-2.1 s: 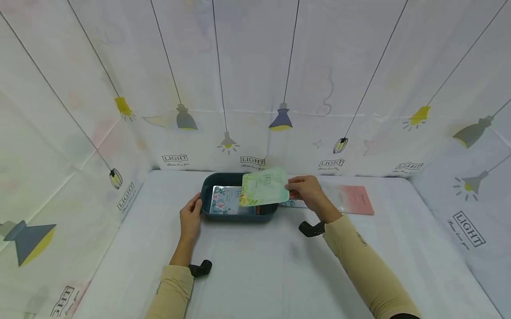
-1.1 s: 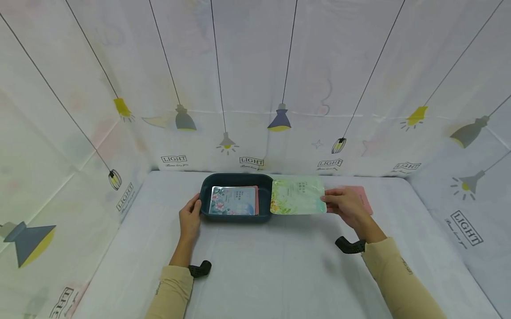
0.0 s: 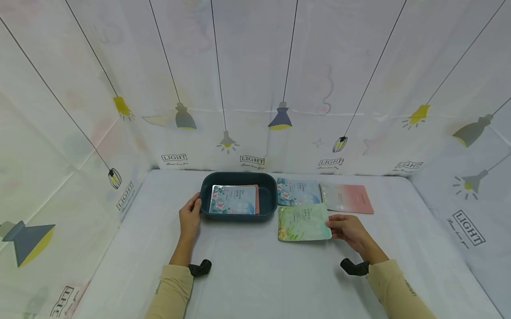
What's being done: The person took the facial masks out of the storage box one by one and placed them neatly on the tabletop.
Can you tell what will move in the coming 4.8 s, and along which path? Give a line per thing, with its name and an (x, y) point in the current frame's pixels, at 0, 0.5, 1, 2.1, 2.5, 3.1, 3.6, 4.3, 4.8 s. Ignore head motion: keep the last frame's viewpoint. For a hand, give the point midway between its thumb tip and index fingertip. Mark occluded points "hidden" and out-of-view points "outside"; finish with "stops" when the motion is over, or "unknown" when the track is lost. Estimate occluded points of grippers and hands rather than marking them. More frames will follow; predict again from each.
right hand: (329, 220) (330, 223) (331, 224) (316, 205) (301, 197) (272, 189) (259, 193) (256, 198) (253, 194)

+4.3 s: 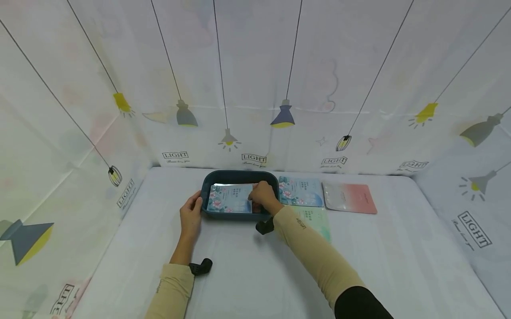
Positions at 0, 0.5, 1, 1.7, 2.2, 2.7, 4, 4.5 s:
blue floral facial mask packet: (230, 198) (230, 196) (231, 195) (241, 192) (248, 191) (256, 188) (298, 190) (313, 194)
right hand: (257, 197) (255, 193) (255, 190) (262, 185) (270, 183) (278, 181) (322, 181) (341, 187)

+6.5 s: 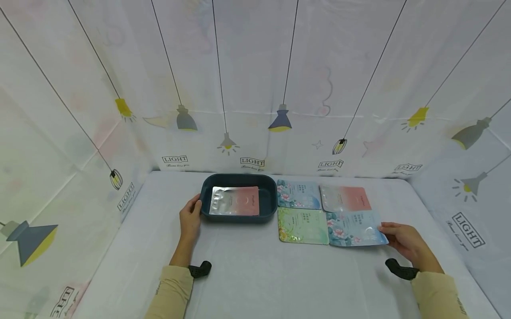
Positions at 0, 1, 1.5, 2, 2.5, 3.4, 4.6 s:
right hand: (379, 224) (381, 225) (362, 213) (338, 199) (307, 192) (272, 187) (260, 202)

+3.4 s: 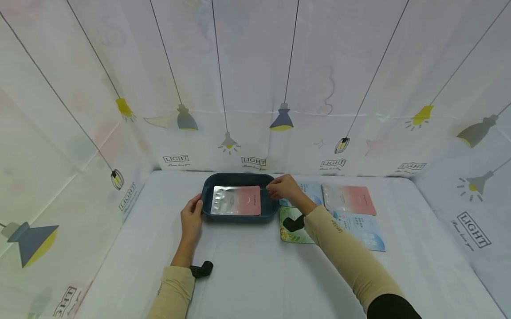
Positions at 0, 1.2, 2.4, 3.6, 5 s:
pink and silver facial mask packet: (236, 200) (233, 200) (230, 199) (245, 195) (288, 207)
right hand: (273, 187) (262, 201) (258, 198) (270, 189) (317, 205)

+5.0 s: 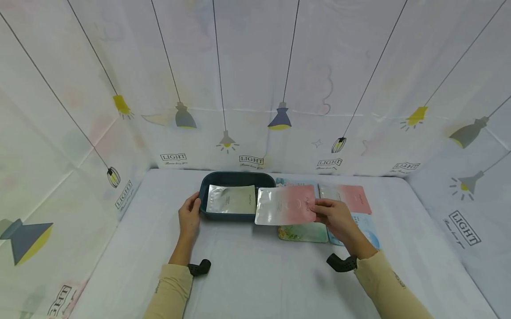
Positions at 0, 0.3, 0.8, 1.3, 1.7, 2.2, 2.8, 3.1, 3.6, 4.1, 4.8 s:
pink and silver facial mask packet: (286, 206) (296, 214) (298, 226) (300, 239) (303, 251) (305, 262) stops
right hand: (314, 203) (324, 211) (327, 223) (329, 234) (330, 245) (333, 258) (340, 265) (343, 260) (338, 245) (325, 225) (307, 200)

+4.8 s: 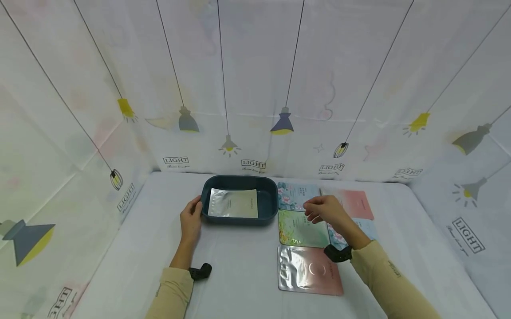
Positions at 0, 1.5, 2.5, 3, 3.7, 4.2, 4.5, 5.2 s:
beige and silver facial mask packet: (233, 203) (233, 203) (230, 202) (234, 196) (245, 192) (255, 191) (261, 189) (280, 190)
right hand: (309, 204) (263, 194) (257, 203) (258, 192) (271, 186) (282, 185) (288, 185) (310, 187)

